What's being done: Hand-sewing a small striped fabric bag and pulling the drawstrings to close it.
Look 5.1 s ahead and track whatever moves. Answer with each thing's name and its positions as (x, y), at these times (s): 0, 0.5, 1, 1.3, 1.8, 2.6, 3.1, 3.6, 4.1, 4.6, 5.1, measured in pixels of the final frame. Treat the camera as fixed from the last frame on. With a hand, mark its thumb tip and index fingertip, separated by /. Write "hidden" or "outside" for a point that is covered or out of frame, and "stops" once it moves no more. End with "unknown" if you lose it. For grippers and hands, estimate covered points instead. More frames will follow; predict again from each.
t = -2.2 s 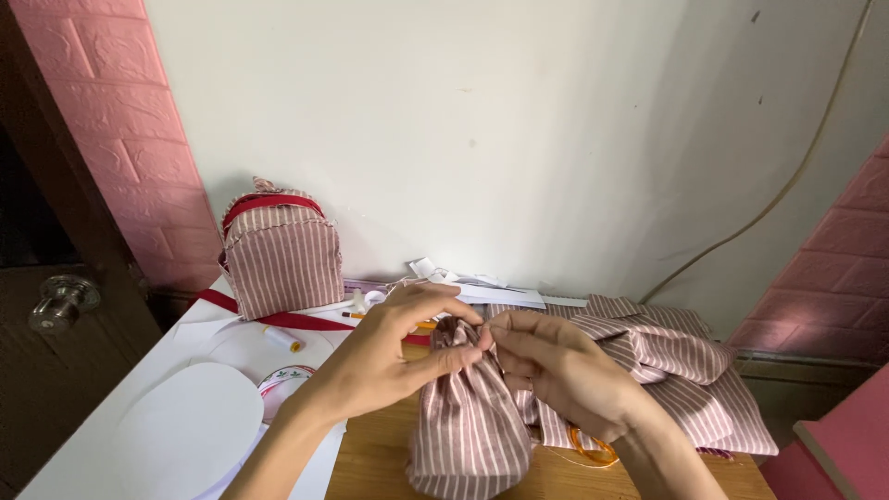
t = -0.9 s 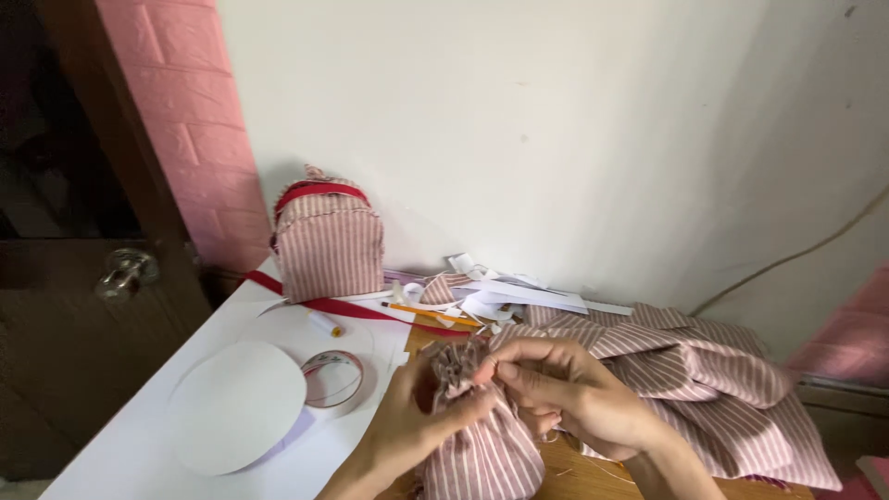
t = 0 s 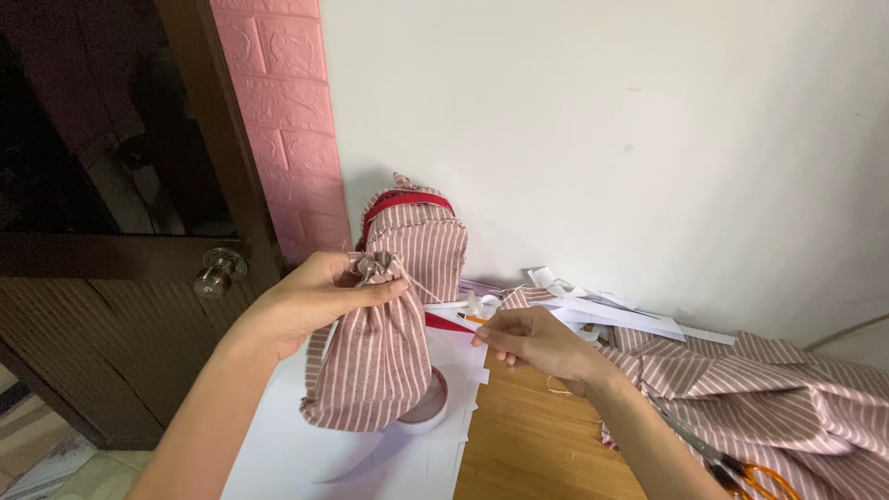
striped drawstring pouch: (369, 350) (387, 286) (414, 279) (423, 273) (417, 278) (402, 266) (392, 291) (375, 295) (357, 294) (345, 243) (319, 241)
left hand: (407, 289)/(400, 287) (418, 244)/(411, 236) (424, 230)/(421, 222) (401, 247)/(397, 225) (392, 312)/(377, 284) (370, 320)/(365, 281) (356, 341)/(358, 306) (357, 335)/(332, 284) (351, 266)/(346, 265) (336, 217)/(329, 221) (303, 208)/(304, 205)
right hand: (480, 334)/(476, 340) (493, 277)/(505, 265) (418, 304)/(424, 302) (430, 276)/(435, 277) (427, 280)/(424, 286) (418, 242)/(419, 221) (416, 238)/(419, 235) (377, 263)/(391, 259) (399, 234)/(403, 230) (467, 263)/(464, 262) (464, 318)/(457, 313)

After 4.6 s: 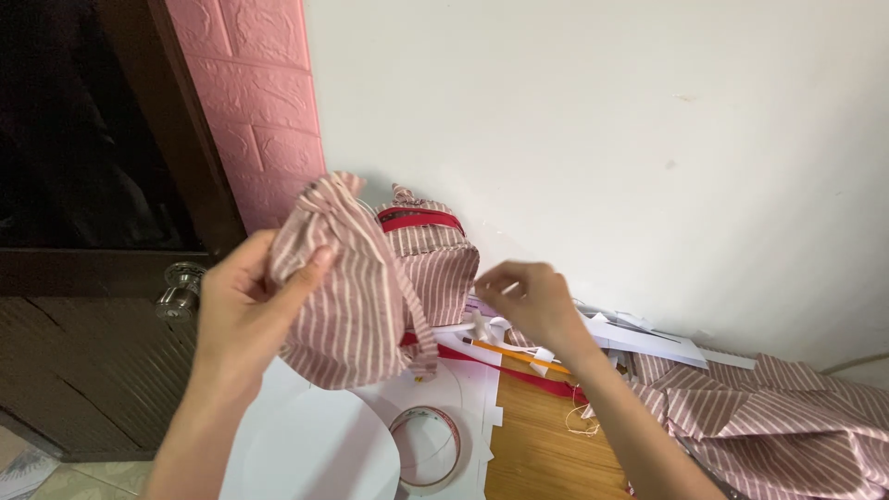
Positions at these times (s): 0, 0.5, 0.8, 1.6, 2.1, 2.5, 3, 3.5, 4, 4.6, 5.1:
striped drawstring pouch: (342, 289) (309, 288) (352, 286) (545, 286) (460, 289) (457, 302) (469, 280) (486, 270) (504, 236) (477, 260) (486, 276)
small striped backpack with red zipper: (425, 264) (425, 264) (425, 264) (412, 267) (367, 260) (374, 262) stops
left hand: (329, 257)/(321, 261) (288, 250)/(288, 242) (343, 248)/(334, 238) (381, 248)/(377, 209) (343, 238)/(334, 200) (376, 248)/(339, 193) (381, 248)/(369, 199) (358, 247)/(329, 193) (331, 237)/(322, 202) (335, 237)/(318, 205) (352, 252)/(318, 207)
right hand: (479, 293)/(474, 290) (467, 339)/(459, 334) (488, 350)/(465, 335) (562, 290)/(551, 282) (473, 298)/(473, 283) (468, 280)/(482, 256) (484, 245)/(483, 232) (510, 234)/(512, 229) (544, 203)/(551, 189) (496, 238)/(507, 226) (502, 231)/(500, 230)

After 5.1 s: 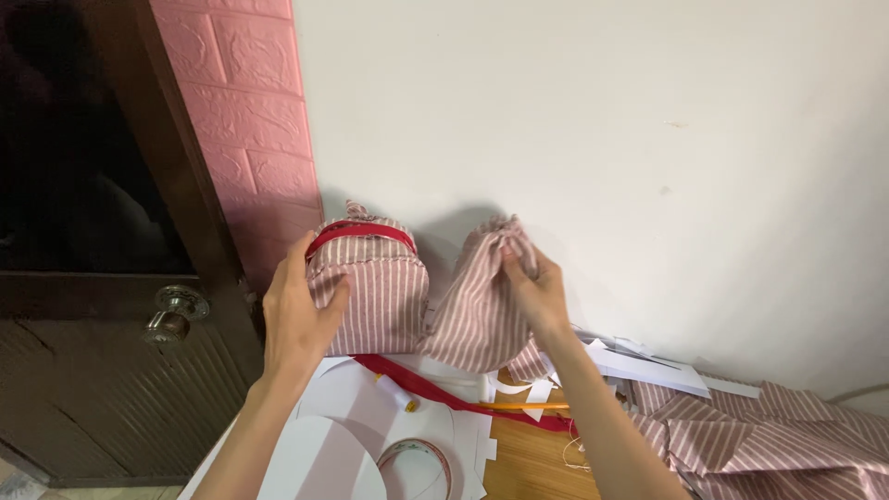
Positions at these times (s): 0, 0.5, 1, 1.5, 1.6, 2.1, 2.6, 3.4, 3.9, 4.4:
striped drawstring pouch: (481, 301) (467, 321) (470, 322) (481, 342) (478, 344) (476, 334) (476, 338) (480, 358) (475, 357) (462, 318)
left hand: (344, 277)/(311, 232) (382, 307)/(336, 231) (422, 357)/(425, 347) (481, 300)/(470, 336) (471, 304)/(472, 336) (462, 291)/(457, 333) (461, 281)/(460, 323) (463, 307)/(458, 295) (453, 322)/(447, 279) (391, 327)/(397, 308)
right hand: (497, 256)/(496, 254) (466, 288)/(486, 267) (499, 275)/(502, 282) (502, 283)/(495, 274) (530, 260)/(532, 252) (513, 309)/(517, 278) (491, 312)/(499, 328) (497, 287)/(478, 308) (494, 287)/(497, 262) (478, 257)/(481, 239)

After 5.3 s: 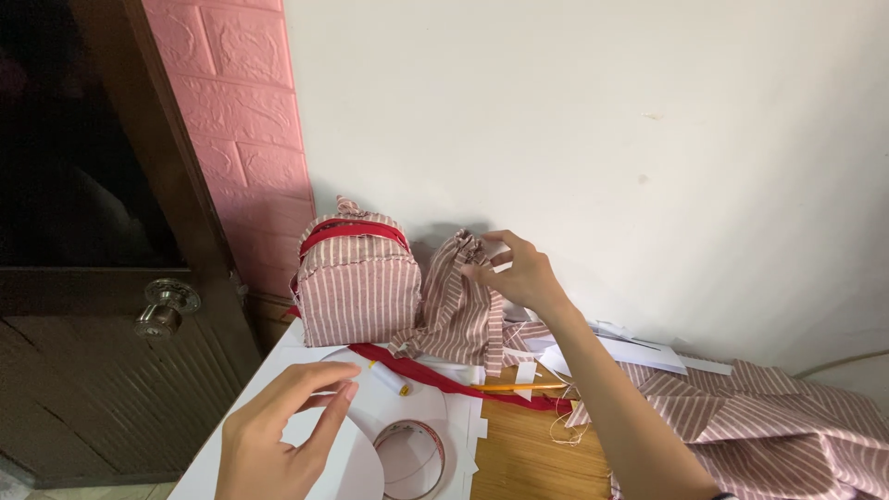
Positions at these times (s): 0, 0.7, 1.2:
striped drawstring pouch: (458, 303) (492, 306) (492, 306)
left hand: (348, 389)/(360, 376) (496, 459)/(504, 449) outside/(577, 490)
right hand: (465, 268)/(483, 241) (571, 346)/(565, 338) (540, 365)/(538, 338)

